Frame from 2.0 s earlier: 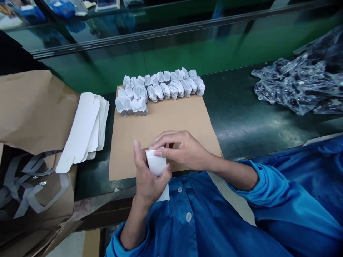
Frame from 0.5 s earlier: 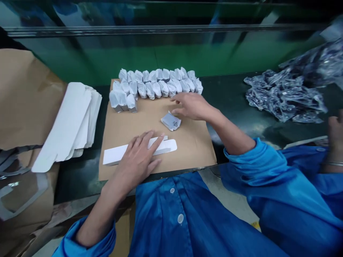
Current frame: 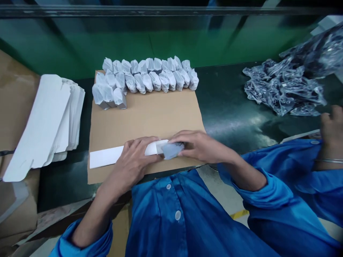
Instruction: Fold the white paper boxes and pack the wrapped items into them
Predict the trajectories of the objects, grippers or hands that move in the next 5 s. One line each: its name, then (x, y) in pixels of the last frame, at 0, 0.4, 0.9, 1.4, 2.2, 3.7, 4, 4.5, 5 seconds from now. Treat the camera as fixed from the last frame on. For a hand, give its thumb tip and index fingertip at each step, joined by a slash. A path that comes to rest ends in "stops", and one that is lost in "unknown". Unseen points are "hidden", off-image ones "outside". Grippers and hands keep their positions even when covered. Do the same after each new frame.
white paper box: (126, 153) (121, 157) (151, 141) (233, 113) (233, 113) hidden hidden hidden hidden
white paper box: (38, 127) (38, 127) (38, 127) (29, 119) (155, 160) (148, 179) (144, 184) (133, 159) (136, 162)
small wrapped item: (171, 149) (158, 145) hidden hidden hidden hidden hidden hidden hidden
small wrapped item: (120, 98) (120, 98) (120, 98) (120, 98) (120, 98) (120, 98) (120, 98) (117, 97) (135, 108)
left hand: (148, 157)/(161, 158) (144, 155)/(154, 150) (150, 150)/(154, 134) (59, 148)/(56, 144) (128, 162)/(131, 154) (159, 162)/(130, 142) (158, 165)/(129, 137) (108, 135)/(107, 127) (137, 172)/(153, 156)
right hand: (177, 148)/(168, 138) (159, 152)/(152, 136) (173, 124)/(172, 108) unknown

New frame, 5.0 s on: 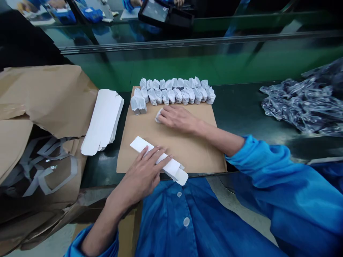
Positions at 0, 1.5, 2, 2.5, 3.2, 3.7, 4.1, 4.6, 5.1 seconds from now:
white paper box: (158, 159) (153, 157) (149, 158) (150, 158) (156, 155) (250, 130) stops
white paper box: (98, 122) (98, 122) (98, 122) (98, 122) (98, 122) (102, 114) (169, 147) (178, 157) (181, 137)
small wrapped item: (160, 116) (177, 154) (178, 151) (179, 153) hidden hidden hidden hidden hidden
left hand: (157, 168)/(172, 157) (167, 161)/(179, 162) (169, 158)/(173, 149) (179, 160)/(174, 143) (168, 156)/(170, 136) (95, 131)/(95, 134) (164, 171)/(146, 145) (157, 159)/(156, 151) (147, 149)/(144, 136)
right hand: (165, 119)/(162, 121) (184, 157)/(177, 149) (182, 156)/(182, 150) (182, 158)/(180, 149) (181, 143)/(176, 130) (216, 125)/(213, 115) (174, 149)/(172, 148) (181, 168)/(174, 145) (186, 145)/(186, 131)

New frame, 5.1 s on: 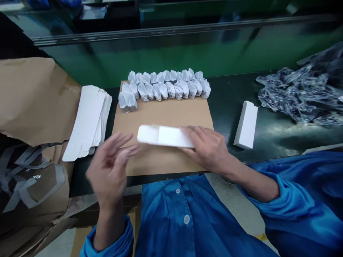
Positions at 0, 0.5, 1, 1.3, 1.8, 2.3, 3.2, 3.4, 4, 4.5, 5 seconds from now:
white paper box: (174, 136) (155, 166) (159, 171) (158, 172) (159, 178) (147, 153) (153, 159) (153, 159) (143, 154) (140, 158) (129, 158)
small wrapped item: (131, 101) (131, 101) (131, 101) (131, 101) (131, 101) (132, 103) (181, 130) (189, 124) (191, 129) (174, 150) (162, 147)
small wrapped item: (123, 101) (123, 101) (123, 101) (123, 101) (123, 101) (123, 101) (154, 123) (149, 118) stops
left hand: (136, 153)/(133, 139) (163, 153)/(149, 136) (169, 158)/(154, 142) (169, 160)/(145, 134) (161, 154)/(147, 136) (132, 144)/(122, 129) (154, 126)/(157, 115) (152, 130)/(150, 112) (165, 156)/(175, 147) (162, 160)/(170, 161) (156, 156)/(160, 152)
right hand: (179, 144)/(179, 129) (161, 157)/(154, 143) (153, 148)/(153, 143) (158, 153)/(150, 152) (154, 149)/(145, 146) (133, 109)/(131, 110) (185, 135)/(180, 129) (198, 121)/(196, 123) (194, 135)/(190, 126) (177, 154)/(169, 140) (167, 155)/(163, 137)

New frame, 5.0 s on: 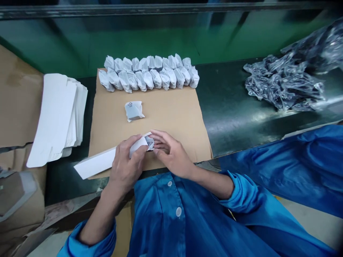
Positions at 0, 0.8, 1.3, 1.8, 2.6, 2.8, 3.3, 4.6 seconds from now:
white paper box: (111, 157) (108, 160) (117, 160) (228, 119) stops
white paper box: (50, 119) (50, 119) (50, 119) (50, 114) (150, 158) (156, 153) (159, 153) (117, 172)
left hand: (143, 151)/(147, 147) (142, 149)/(146, 140) (145, 156)/(150, 161) (69, 140)/(63, 135) (121, 159)/(119, 151) (124, 155)/(131, 149) (130, 157)/(134, 149) (131, 161)/(112, 143)
right hand: (155, 150)/(150, 131) (147, 162)/(141, 134) (145, 155)/(142, 133) unknown

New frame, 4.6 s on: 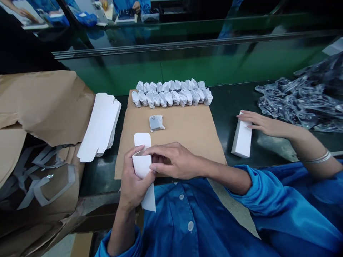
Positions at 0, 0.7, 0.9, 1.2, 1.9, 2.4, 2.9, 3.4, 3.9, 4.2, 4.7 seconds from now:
white paper box: (144, 171) (153, 172) (151, 174) (156, 179) (151, 152) (160, 158) (163, 160) (160, 158) (239, 130) (243, 129) (243, 129)
white paper box: (94, 127) (94, 127) (94, 127) (94, 127) (94, 127) (94, 127) (94, 127) (94, 127) (96, 124) (97, 124) (179, 161)
small wrapped item: (156, 123) (156, 123) (156, 123) (156, 123) (183, 133) (192, 142) (184, 150) (182, 148) hidden hidden hidden
left hand: (154, 164)/(141, 146) (163, 165)/(134, 144) (162, 166)/(139, 142) (163, 165)/(145, 144) (157, 164)/(168, 148) (172, 158)/(183, 155) (171, 161)/(184, 159) (177, 159)/(184, 153) (110, 138)/(98, 127) (107, 142)/(106, 136) (159, 158)/(153, 142)
right hand: (152, 166)/(142, 155) (149, 154)/(147, 153) (152, 160)/(145, 157) (155, 162)/(148, 159) (189, 135)/(183, 128) (193, 149)/(194, 138) (185, 153)/(178, 140) (183, 149)/(186, 133) (245, 110)/(245, 99) (200, 132)/(197, 120) (187, 165)/(180, 159)

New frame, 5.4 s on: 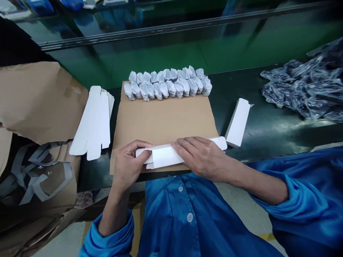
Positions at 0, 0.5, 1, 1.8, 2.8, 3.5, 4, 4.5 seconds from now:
white paper box: (177, 153) (155, 157) (160, 171) (159, 172) (154, 151) (154, 147) (145, 150) (145, 151)
small wrapped item: (129, 91) (129, 91) (129, 91) (129, 91) (124, 85) (178, 128) (187, 120) (189, 133)
left hand: (148, 150)/(149, 146) (167, 147)/(150, 131) (168, 157)/(159, 148) (170, 160)/(149, 134) (136, 135)/(127, 122) (157, 157)/(166, 144) (166, 158)/(172, 143) (165, 156)/(174, 157)
right hand: (183, 154)/(172, 144) (165, 166)/(159, 140) (161, 132)/(164, 139) (160, 150)/(155, 151) (125, 92)/(123, 95) (193, 116)/(178, 110) (184, 122)/(180, 109) (195, 138)/(190, 129)

